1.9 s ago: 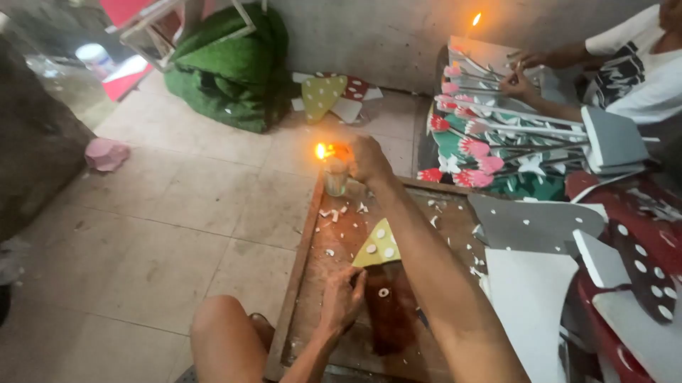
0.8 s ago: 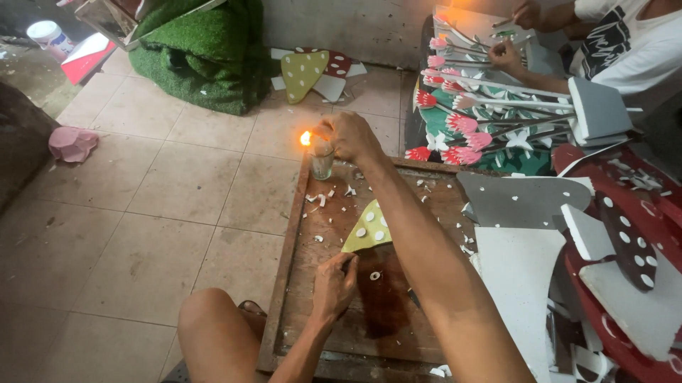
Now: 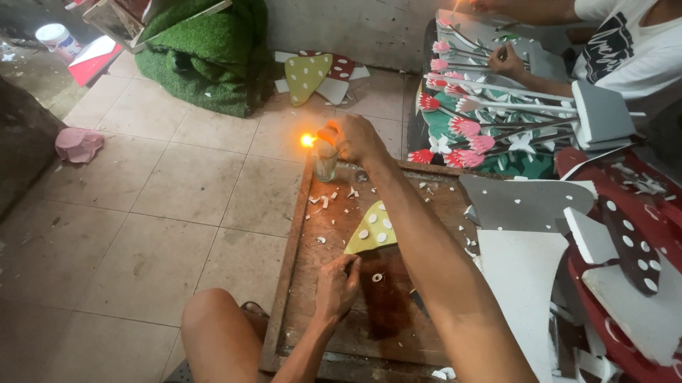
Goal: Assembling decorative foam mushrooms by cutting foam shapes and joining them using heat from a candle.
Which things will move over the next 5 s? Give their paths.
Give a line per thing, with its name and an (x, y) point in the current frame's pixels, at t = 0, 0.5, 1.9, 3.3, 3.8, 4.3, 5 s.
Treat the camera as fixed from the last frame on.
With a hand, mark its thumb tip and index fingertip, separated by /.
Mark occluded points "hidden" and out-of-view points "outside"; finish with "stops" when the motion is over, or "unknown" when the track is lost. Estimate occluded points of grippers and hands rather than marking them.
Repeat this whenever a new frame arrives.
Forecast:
yellow foam mushroom cap with white dots: (372, 231) (371, 229) (373, 233) (403, 240) (415, 244) stops
short translucent glue stick: hidden hidden hidden (485, 224) (483, 257) hidden hidden
left hand: (358, 263)/(358, 260) (358, 263)/(359, 258) (357, 266)/(358, 263) (374, 271)/(361, 255) (400, 285)/(400, 270) (416, 292)/(413, 286) (413, 272)/(404, 273)
right hand: (323, 136)/(336, 139) (323, 138)/(335, 141) (330, 145)/(328, 136) (510, 203)/(501, 207) (486, 259)/(481, 257) (534, 255)/(522, 248) (491, 274)/(479, 274)

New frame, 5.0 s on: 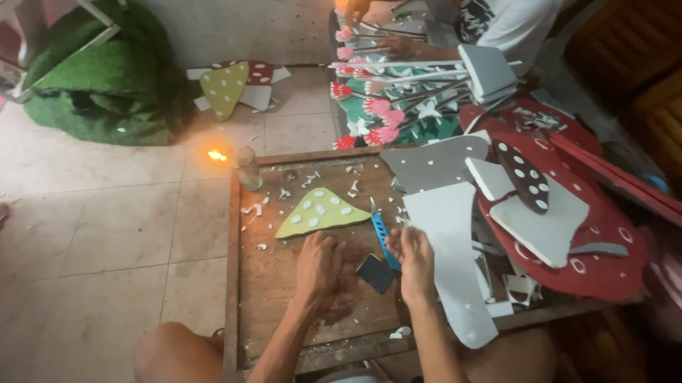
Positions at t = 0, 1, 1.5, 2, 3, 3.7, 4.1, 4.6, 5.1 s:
large white stem-shaped foam sheet: (453, 250) (453, 250) (453, 250) (453, 250) (453, 250) (453, 250) (453, 250) (453, 250) (459, 237)
short translucent glue stick: hidden hidden hidden (404, 247) hidden hidden (361, 262) (363, 263) (379, 295)
left hand: (344, 246)/(338, 248) (392, 235)/(396, 235) (383, 241)/(389, 237) (345, 234)/(348, 227) (366, 261)/(370, 260) (377, 295)/(382, 291) (368, 297)/(374, 289) (375, 295)/(376, 293) (376, 292)/(378, 292)
right hand: (409, 228)/(400, 231) (439, 243)/(436, 238) (437, 244)/(429, 242) (408, 253)/(407, 249) (480, 284)/(481, 313) (438, 292)/(435, 270) (443, 289)/(440, 279) (466, 302)/(462, 303) (491, 306)/(504, 300)

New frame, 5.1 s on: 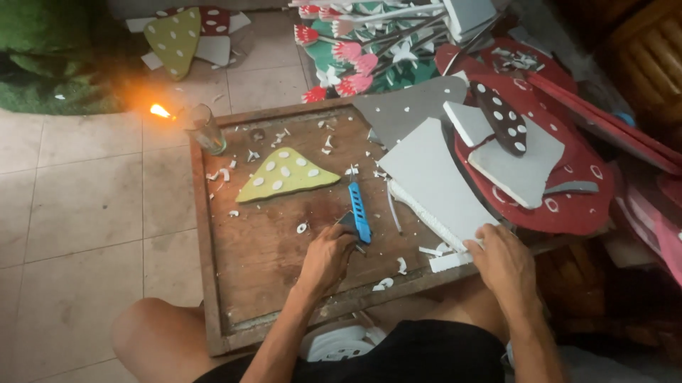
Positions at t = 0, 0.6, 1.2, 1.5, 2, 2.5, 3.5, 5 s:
blue utility knife: (359, 212) (359, 212) (359, 212) (359, 212) (359, 212) (359, 212) (341, 198) (274, 234)
white foam strip: (450, 262) (450, 262) (450, 262) (450, 262) (461, 258) (435, 247) (282, 216) (279, 210)
large white stem-shaped foam sheet: (435, 183) (414, 176) (405, 157) stops
left hand: (355, 246)/(357, 246) (321, 230)/(321, 225) (315, 226)/(316, 225) (316, 226)/(318, 224) (316, 228)/(318, 225) (328, 231)/(334, 225) (262, 228)/(256, 224) (261, 225)/(256, 219)
right hand: (468, 247)/(480, 240) (437, 241)/(460, 203) (438, 225)/(447, 229) (487, 255)/(493, 256) (474, 260)/(485, 243) (479, 258)/(471, 247) (343, 218)/(345, 218) (281, 252)/(284, 239)

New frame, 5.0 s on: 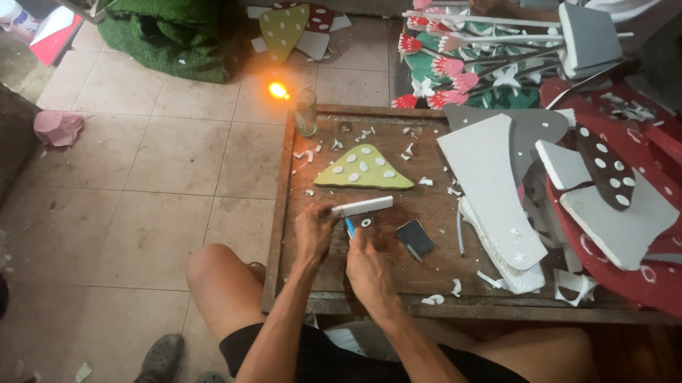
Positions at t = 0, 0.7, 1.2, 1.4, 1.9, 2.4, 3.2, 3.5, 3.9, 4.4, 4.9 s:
blue utility knife: (351, 228) (365, 250) (371, 254) (363, 226) (345, 218) (342, 213) (345, 220) (346, 219) (341, 213) (344, 217) (345, 217)
left hand: (340, 216)/(337, 209) (330, 210)/(329, 192) (328, 211)/(329, 203) stops
right hand: (354, 245)/(358, 235) (368, 269)/(369, 260) (381, 267)/(379, 249) (367, 242)/(369, 219) (353, 234)/(349, 216) (352, 233)/(350, 211) (349, 238)/(351, 218) (356, 236)/(351, 215) (352, 230)/(346, 208) (355, 232)/(350, 211) (356, 233)/(351, 213)

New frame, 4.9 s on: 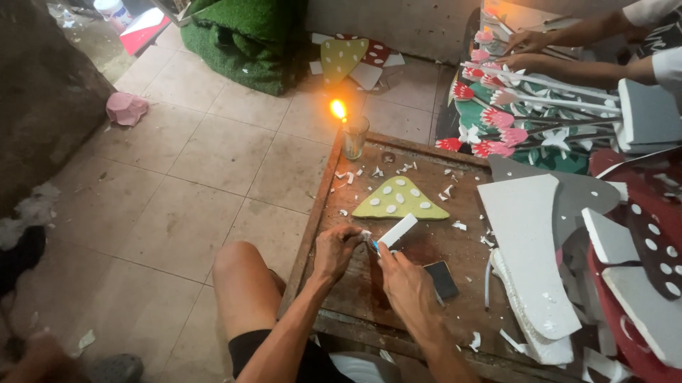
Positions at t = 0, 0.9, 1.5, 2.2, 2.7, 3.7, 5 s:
blue utility knife: (376, 246) (385, 239) (375, 232) (377, 234) (374, 236) (371, 239) (374, 246)
right hand: (383, 264)/(381, 243) (390, 254)/(387, 233) (386, 240)/(381, 231) (390, 243)/(387, 238) (382, 245)/(384, 246) (380, 251)/(379, 246) (379, 260)/(381, 248)

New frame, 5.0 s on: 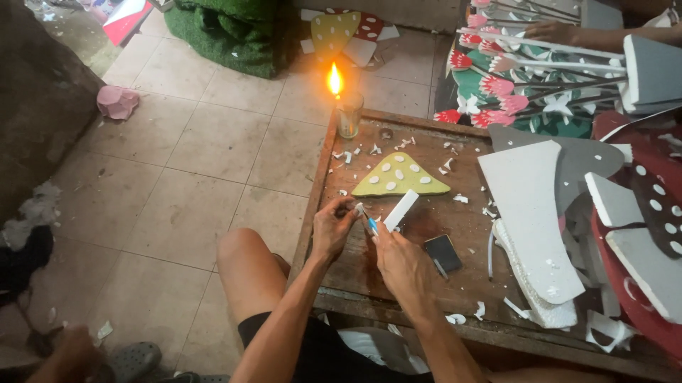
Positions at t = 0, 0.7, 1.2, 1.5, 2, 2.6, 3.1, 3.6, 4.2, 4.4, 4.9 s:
blue utility knife: (372, 224) (370, 220) (387, 240) (390, 224) (381, 218) (375, 211) stops
right hand: (377, 238)/(379, 226) (374, 233)/(377, 222) (391, 255)/(397, 237) (395, 242)/(394, 220) (388, 232)/(384, 220) (391, 219)/(388, 218) (389, 222)/(388, 220) (385, 223)/(386, 223) (380, 227)/(383, 226) (376, 227)/(379, 225) (383, 223)/(379, 216)

